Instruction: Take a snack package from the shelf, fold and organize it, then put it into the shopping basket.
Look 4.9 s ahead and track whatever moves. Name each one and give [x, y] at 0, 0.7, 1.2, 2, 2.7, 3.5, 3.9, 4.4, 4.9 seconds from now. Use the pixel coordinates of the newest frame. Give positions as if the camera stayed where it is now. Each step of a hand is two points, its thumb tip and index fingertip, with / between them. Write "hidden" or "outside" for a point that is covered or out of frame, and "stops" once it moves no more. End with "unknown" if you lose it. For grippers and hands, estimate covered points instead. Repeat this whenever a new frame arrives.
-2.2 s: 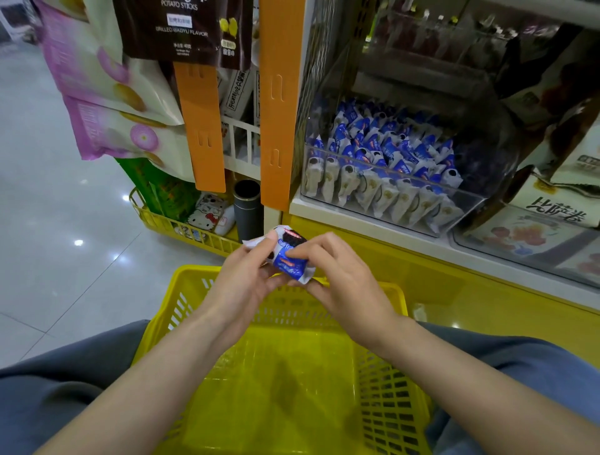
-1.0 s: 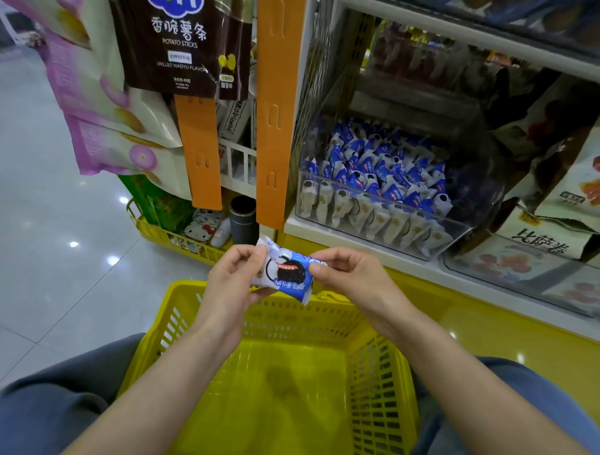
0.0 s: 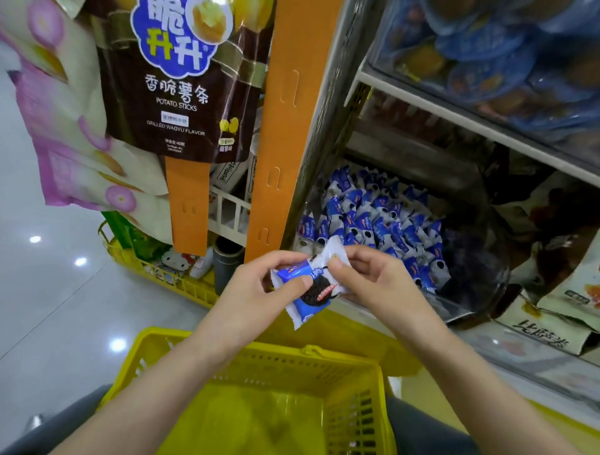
blue and white cookie packet: [312, 283] [282, 235] [294, 264] [316, 328] [327, 302] [337, 203] [329, 200] hidden hidden
blue and white cookie packet: hidden [334, 208] [360, 221] [284, 348] [284, 316] [274, 299] [280, 300] [280, 331] [275, 360]
left hand: [308, 276]/[315, 256] [276, 243]/[272, 227] [280, 262]/[295, 248] [307, 301]/[306, 300] [291, 286]/[298, 284] [275, 272]/[278, 264] [279, 274]/[282, 266] [279, 316]/[286, 300] [275, 323]/[284, 338]
right hand: [328, 260]/[321, 256] [329, 196]/[341, 210] [384, 189]/[379, 200] [300, 333]/[301, 302] [322, 310]/[321, 307] [329, 197]/[340, 190] [328, 189]/[335, 195] [287, 307]/[285, 301] [278, 329]/[277, 331]

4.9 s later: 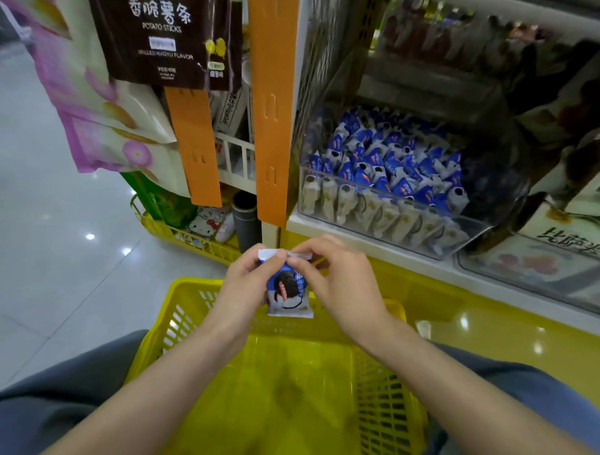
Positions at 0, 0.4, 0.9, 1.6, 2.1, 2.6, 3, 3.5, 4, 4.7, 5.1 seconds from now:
blue and white cookie packet: [288, 283] [298, 268] [279, 294] [283, 312] [276, 271] [291, 272] [300, 280] [291, 290] [287, 292] [302, 280] [285, 260]
left hand: [286, 252]/[294, 262] [298, 283]/[292, 268] [263, 266]/[276, 272] [281, 272]/[288, 291] [260, 254]/[295, 270] [285, 270]/[287, 256] [298, 290]/[292, 264] [279, 279]/[285, 268] [275, 271]/[273, 285] [297, 275]/[300, 268] [274, 245]/[286, 239]
right hand: [288, 255]/[288, 257] [317, 247]/[320, 255] [284, 313]/[290, 273] [284, 284]/[284, 286] [289, 284]/[292, 281] [299, 272]/[289, 262] [294, 276]/[302, 268] [276, 292]/[285, 263] [275, 298]/[276, 268] [281, 284]/[302, 252] [288, 267]/[296, 239]

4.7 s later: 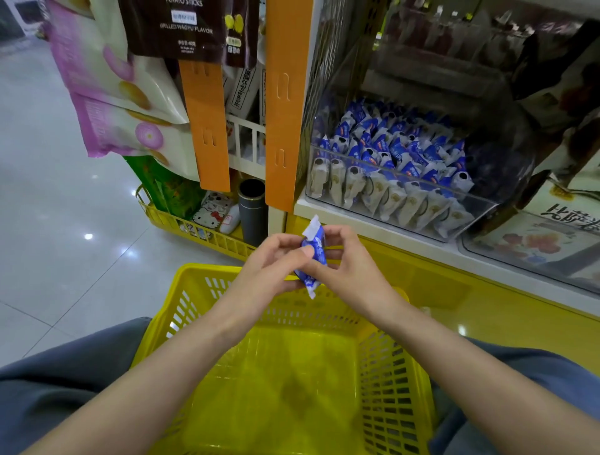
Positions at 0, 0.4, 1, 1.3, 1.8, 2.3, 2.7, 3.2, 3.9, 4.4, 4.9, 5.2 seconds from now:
blue and white cookie packet: [312, 255] [296, 236] [297, 205] [301, 176] [294, 162] [302, 169] [325, 190] [334, 172] [371, 141] [362, 139] [350, 135] [354, 134]
blue and white cookie packet: hidden hidden hidden hidden [361, 137] [383, 101] [350, 207] [298, 196] [298, 182] [297, 179] [298, 177] [307, 184]
left hand: [308, 249]/[311, 243] [286, 220]/[297, 215] [299, 207]/[303, 189] [303, 179]/[304, 163] [298, 165]/[294, 142] [303, 158]/[309, 155] [314, 186]/[316, 184] [317, 179]/[314, 180] [291, 170]/[298, 161] [290, 165]/[297, 157] [292, 164]/[298, 153] [301, 169]/[307, 162]
right hand: [292, 259]/[312, 229] [299, 242]/[306, 216] [308, 237]/[305, 207] [364, 123]/[362, 102] [359, 129]/[372, 140] [411, 55]/[404, 58] [354, 155]/[350, 164] [328, 173]/[330, 153] [366, 142]/[378, 141] [362, 148]/[375, 149] [343, 132]/[359, 133] [346, 120]/[361, 125]

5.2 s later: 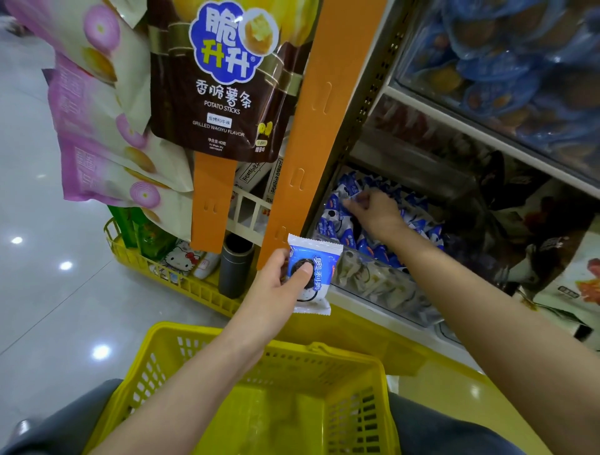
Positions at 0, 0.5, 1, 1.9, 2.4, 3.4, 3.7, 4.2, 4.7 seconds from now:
blue and white cookie packet: [311, 275] [310, 312] [287, 340] [287, 350] [295, 373] [289, 323] [299, 325] [298, 338] [294, 348]
left hand: [308, 261]/[312, 251] [314, 305]/[318, 286] [284, 305]/[288, 316] [278, 320]/[284, 331] [288, 334]/[294, 344] [273, 320]/[291, 321] [289, 337]/[279, 315] [285, 336]/[288, 308] [279, 350]/[269, 348]
right hand: [344, 200]/[355, 203] [325, 292]/[317, 294] [296, 318]/[296, 321] [282, 373]/[287, 328] [297, 343]/[295, 338] [305, 320]/[285, 314] [304, 325]/[285, 314] [284, 347]/[296, 327] [279, 350]/[289, 339]

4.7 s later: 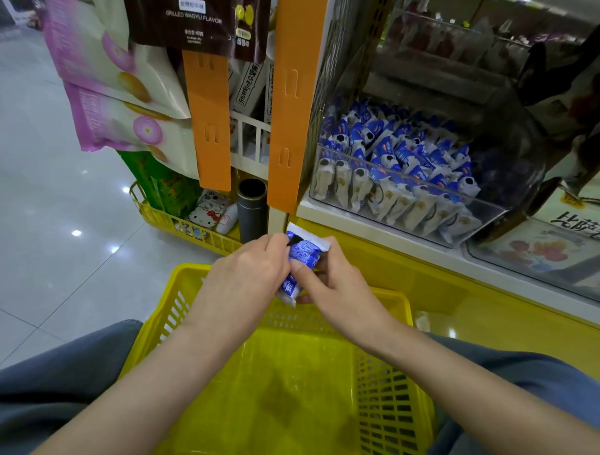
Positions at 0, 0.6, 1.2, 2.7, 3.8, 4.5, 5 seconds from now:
blue and white cookie packet: [301, 260] [295, 248] [280, 220] [299, 166] [298, 189] [387, 132] [381, 141]
blue and white cookie packet: hidden hidden hidden [379, 143] [334, 177] [298, 181] [300, 177]
left hand: [286, 262]/[277, 262] [310, 234]/[318, 230] [264, 203]/[275, 197] [298, 155]/[310, 153] [312, 174]/[317, 159] [300, 164]/[305, 156] [299, 157]/[302, 151]
right hand: [284, 260]/[296, 251] [291, 250]/[304, 228] [320, 232]/[314, 231] [367, 150]/[390, 154] [323, 171]/[319, 172] [384, 129]/[395, 139] [377, 143]/[395, 143]

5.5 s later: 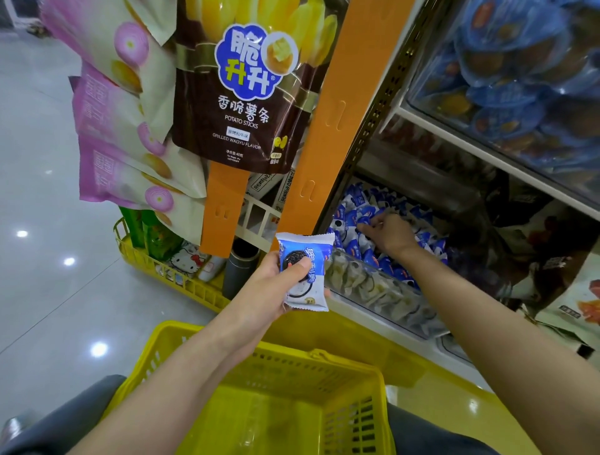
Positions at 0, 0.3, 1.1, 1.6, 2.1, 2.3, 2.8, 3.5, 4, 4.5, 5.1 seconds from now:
blue and white cookie packet: [304, 271] [304, 278] [305, 345] [295, 367] [305, 314] [298, 336] [286, 372] [311, 337] [285, 321] [295, 339] [305, 336]
left hand: [307, 258]/[312, 244] [309, 267]/[312, 251] [311, 323]/[313, 320] [296, 324]/[300, 342] [290, 321]/[289, 312] [274, 313]/[289, 328] [281, 329]/[294, 341] [309, 341]/[303, 331] [273, 320]/[280, 331] [279, 313]/[311, 327] [314, 352]/[310, 314]
right hand: [358, 223]/[371, 239] [363, 215]/[374, 209] [319, 300]/[320, 330] [299, 339]/[304, 340] [322, 323]/[326, 321] [301, 366]/[305, 333] [291, 354]/[296, 350] [334, 312]/[333, 322] [314, 332]/[306, 330] [309, 330]/[315, 312] [312, 329]/[312, 320]

